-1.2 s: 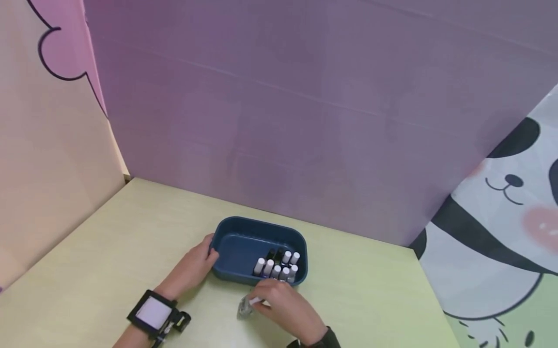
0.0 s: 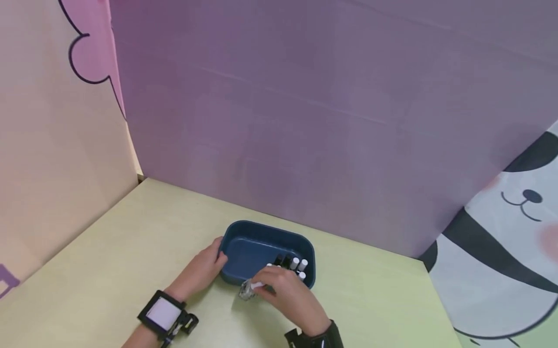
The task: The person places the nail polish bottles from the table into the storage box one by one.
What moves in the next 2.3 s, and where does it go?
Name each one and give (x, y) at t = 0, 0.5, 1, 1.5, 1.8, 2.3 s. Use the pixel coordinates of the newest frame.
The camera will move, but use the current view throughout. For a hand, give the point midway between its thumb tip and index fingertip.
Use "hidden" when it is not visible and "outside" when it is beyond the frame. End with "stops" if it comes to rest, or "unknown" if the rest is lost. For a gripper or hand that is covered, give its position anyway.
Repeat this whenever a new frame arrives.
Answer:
clear nail polish bottle with white cap: (249, 289) (248, 282) (254, 273) (260, 266) (262, 261) (266, 255)
right hand: (253, 288) (250, 284) (257, 275) (264, 268) (267, 263) (271, 256)

